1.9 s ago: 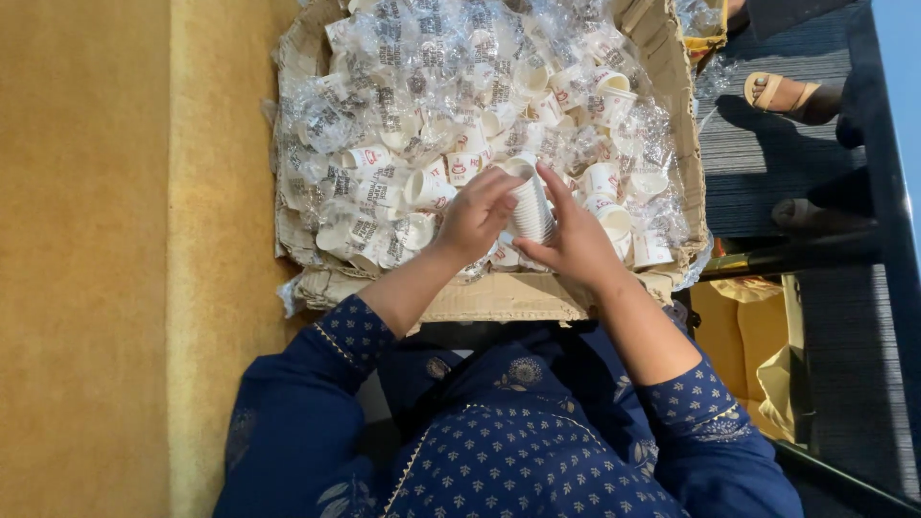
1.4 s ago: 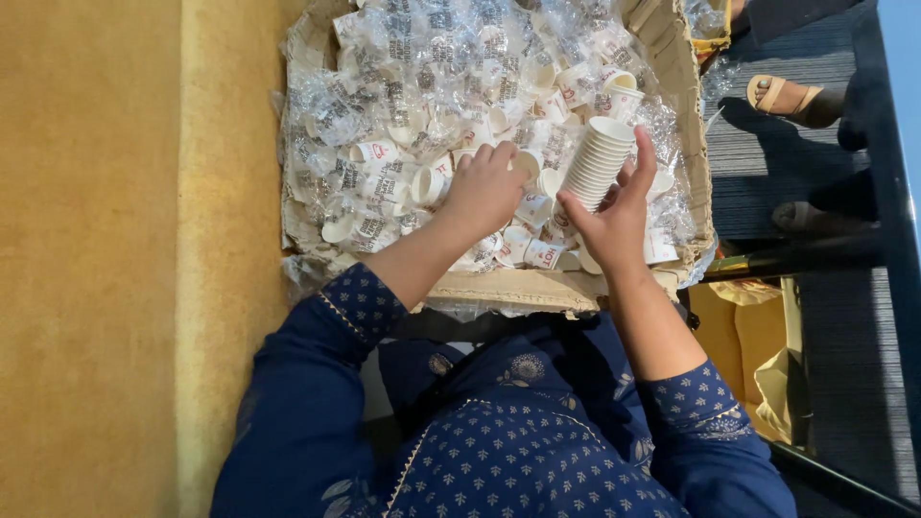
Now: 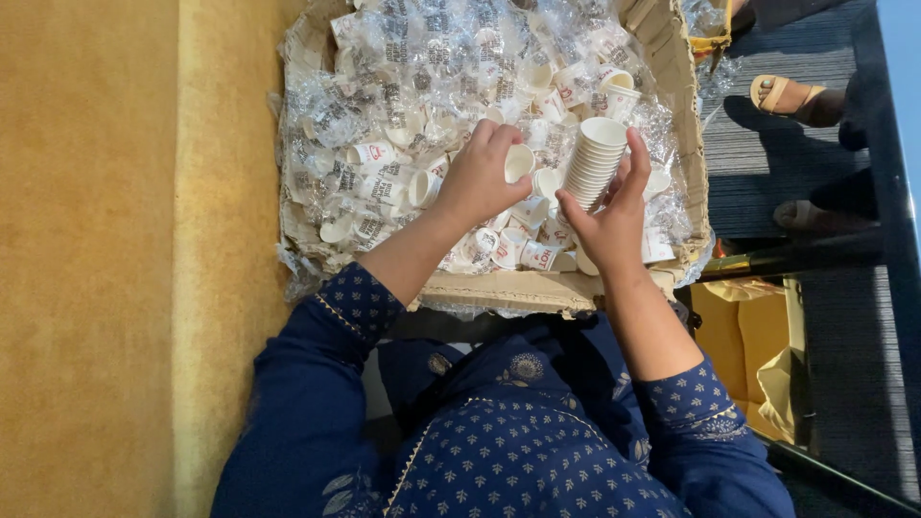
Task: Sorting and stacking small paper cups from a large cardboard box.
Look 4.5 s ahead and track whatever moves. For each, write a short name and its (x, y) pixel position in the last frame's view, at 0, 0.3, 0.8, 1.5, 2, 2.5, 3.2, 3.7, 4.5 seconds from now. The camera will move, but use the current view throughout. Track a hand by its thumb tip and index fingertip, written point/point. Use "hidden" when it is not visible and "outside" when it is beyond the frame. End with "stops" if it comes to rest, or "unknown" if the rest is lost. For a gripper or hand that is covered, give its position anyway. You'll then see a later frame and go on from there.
tall stack of white paper cups: (593, 164) (592, 164) (587, 167) (580, 170) (541, 191) (544, 204) (550, 199) (552, 200) (695, 154)
clear printed plastic sleeve: hidden hidden hidden hidden hidden hidden (399, 57) (441, 65) (571, 181)
left hand: (527, 178)/(516, 141) (523, 174)/(507, 139) (529, 173)/(511, 140) (519, 167)/(522, 149) (504, 132)/(508, 124) (557, 207)/(562, 161) (408, 53)/(400, 39) (454, 66)/(447, 62) (565, 222)/(565, 208)
right hand: (560, 195)/(634, 131) (560, 197)/(634, 133) (555, 201)/(627, 135) (550, 204)/(617, 139) (534, 233)/(557, 157) (531, 242)/(555, 171) (528, 235)/(569, 168) (530, 237)/(573, 171) (626, 171)/(822, 184)

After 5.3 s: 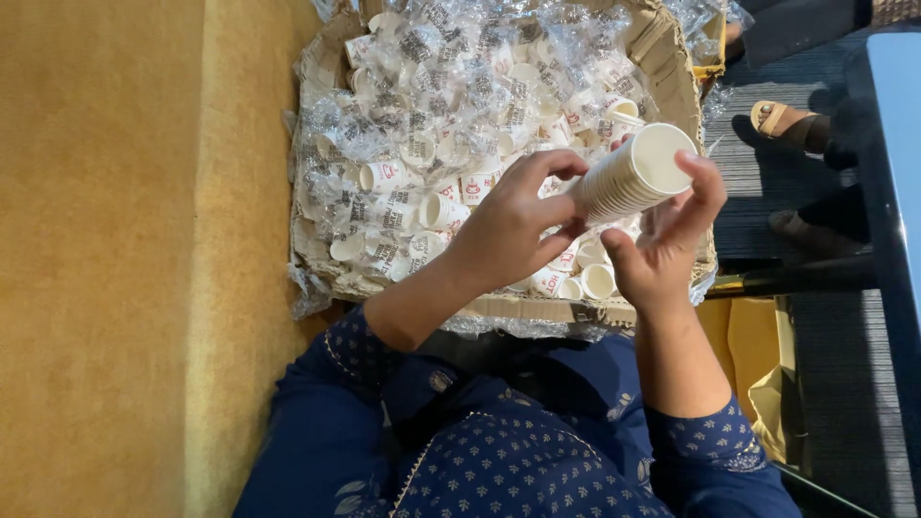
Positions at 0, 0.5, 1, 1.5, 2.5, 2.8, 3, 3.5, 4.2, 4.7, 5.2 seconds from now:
tall stack of white paper cups: (630, 176) (616, 176) (598, 200) (609, 205) (547, 233) (558, 206) (561, 200) (584, 199) (531, 163) (532, 190) (533, 196)
clear printed plastic sleeve: (587, 199) (578, 201) (589, 207) (606, 208) (553, 219) (564, 190) (569, 184) (593, 184) (535, 158) (547, 184) (542, 193)
white paper cup with red print: hidden hidden hidden hidden hidden hidden hidden hidden hidden (723, 145) (605, 167)
left hand: (576, 233)/(582, 206) (607, 234)/(579, 129) (610, 242)/(597, 155) (611, 240)/(615, 159) (578, 182)/(573, 175) (571, 164)/(567, 147) (561, 171)/(558, 155) (594, 257)/(562, 107) (540, 198)/(521, 130) (537, 220)/(530, 157) (547, 235)/(539, 161)
right hand: (591, 230)/(687, 165) (598, 221)/(670, 179) (608, 217)/(619, 164) (615, 258)/(624, 224) (633, 208)/(659, 196) (543, 234)/(575, 192) (552, 229)/(579, 199) (625, 188)/(635, 186) (525, 231)/(546, 203) (708, 174)/(766, 161) (612, 192)/(617, 185)

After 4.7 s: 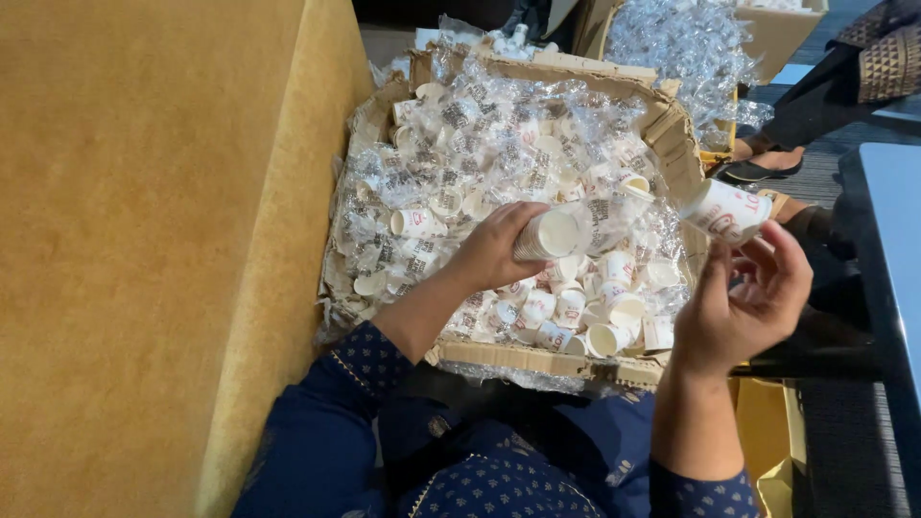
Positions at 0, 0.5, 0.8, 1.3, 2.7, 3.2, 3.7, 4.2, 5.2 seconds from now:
tall stack of white paper cups: (547, 236) (548, 243) (548, 240) (551, 241) (567, 262) (554, 240) (559, 249) (550, 239) outside
clear printed plastic sleeve: (561, 232) (556, 240) (557, 238) (563, 242) (578, 265) (559, 240) (559, 249) (550, 239) outside
white paper cup with red print: (727, 211) (616, 222) (595, 228) (609, 251) hidden hidden hidden hidden hidden
left hand: (549, 265)/(547, 206) (558, 280)/(556, 211) (560, 278)/(553, 209) (563, 278)/(561, 208) (560, 292)/(568, 232) (556, 270)/(549, 240) (561, 286)/(564, 248) (501, 200)/(511, 188) (515, 243)/(528, 229)
right hand: (712, 237)/(766, 229) (621, 245)/(626, 239) (602, 257)/(601, 245) (631, 268)/(631, 244) (600, 256)/(604, 249) (578, 276)/(597, 256) (557, 296)/(561, 263) (546, 290)/(582, 241) outside

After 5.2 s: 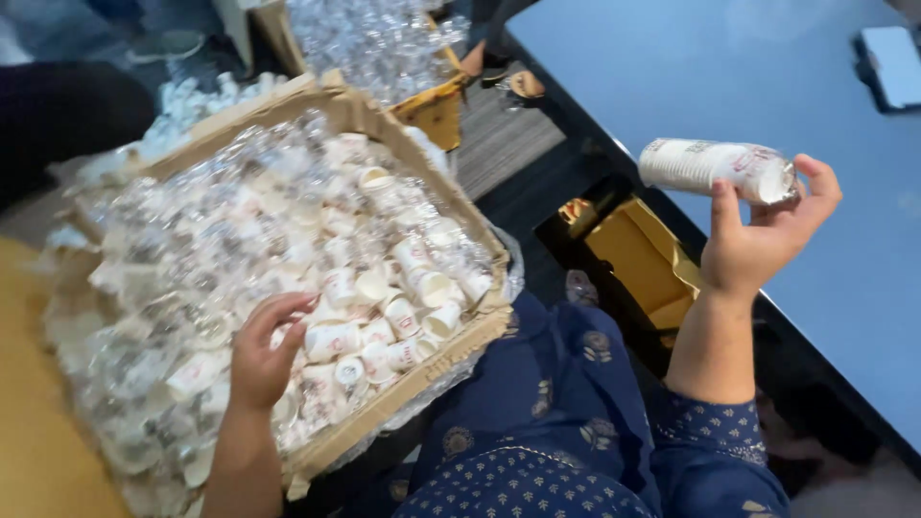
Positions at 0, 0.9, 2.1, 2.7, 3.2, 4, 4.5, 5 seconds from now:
tall stack of white paper cups: (715, 170) (834, 200) hidden hidden hidden hidden hidden hidden
clear printed plastic sleeve: (718, 170) (837, 197) hidden hidden hidden hidden hidden hidden
short stack of white paper cups: hidden hidden (299, 291) (283, 288) (304, 286) (306, 287) (323, 298) (336, 311)
white paper cup with red print: hidden hidden hidden hidden hidden (371, 321) (362, 290) (353, 303)
left hand: (304, 322)/(307, 300) (261, 317)/(261, 302) (332, 292)/(298, 273) (314, 290)/(263, 264) (332, 294)/(294, 262) (331, 294)/(295, 265) (344, 308)/(312, 270) (370, 322)/(320, 266)
right hand: (730, 184)/(805, 165) (790, 205)/outside (332, 318)/(297, 292) (349, 267)/(347, 262) (376, 265)/(368, 260) (371, 316)/(354, 311) (363, 278)/(342, 274) (350, 288)/(328, 282)

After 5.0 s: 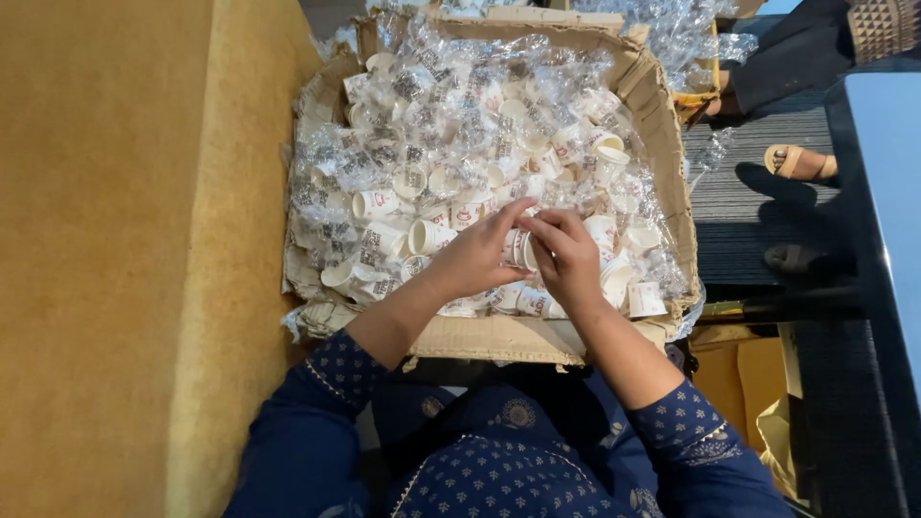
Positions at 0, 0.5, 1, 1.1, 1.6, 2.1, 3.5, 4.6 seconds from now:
short stack of white paper cups: (512, 248) (506, 207) (501, 210) (506, 220) (513, 228) (510, 208) (511, 211) (517, 204)
white paper cup with red print: hidden (546, 240) (561, 195) (532, 216) hidden hidden hidden hidden
crumpled clear plastic sleeve: hidden hidden hidden hidden hidden (645, 277) (670, 259) (670, 259)
left hand: (531, 276)/(531, 200) (533, 228)/(516, 190) (517, 234)/(508, 172) (526, 249)/(523, 181) (521, 257)/(532, 205) (525, 233)/(525, 181) (531, 227)/(514, 183) (536, 230)/(511, 159)
right hand: (534, 235)/(525, 218) (532, 239)/(540, 225) (584, 189)/(587, 182) (559, 205)/(560, 193) (594, 150)/(603, 119) (542, 232)/(542, 231) (546, 225)/(546, 192) (563, 204)/(566, 202)

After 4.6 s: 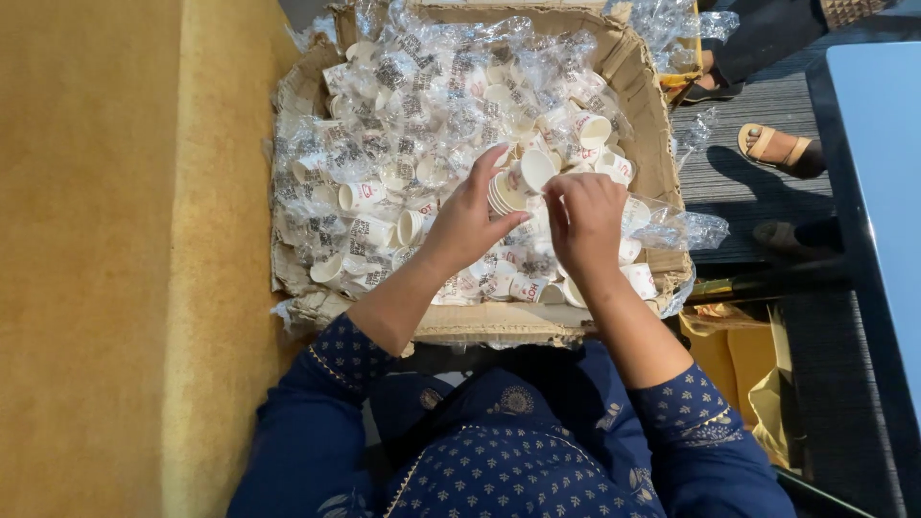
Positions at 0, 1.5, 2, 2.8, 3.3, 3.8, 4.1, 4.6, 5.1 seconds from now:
short stack of white paper cups: (507, 191) (530, 209) (534, 206) (527, 203) (525, 202) (524, 198) (529, 229) (538, 239) (532, 207)
white paper cup with red print: hidden hidden hidden (577, 206) (564, 186) hidden hidden hidden hidden
left hand: (527, 217)/(499, 147) (549, 234)/(531, 157) (550, 237)/(541, 198) (542, 230)/(536, 184) (544, 224)/(532, 159) (542, 225)/(537, 191) (540, 242)/(536, 205) (555, 271)/(563, 194) (547, 231)/(537, 180)
right hand: (553, 189)/(556, 187) (619, 189)/(622, 181) (586, 211)/(572, 201) (563, 216)/(570, 211) (587, 199)/(592, 196) (595, 199)/(596, 195) (559, 259)/(571, 255) (568, 253)/(560, 237) (588, 256)/(618, 238)

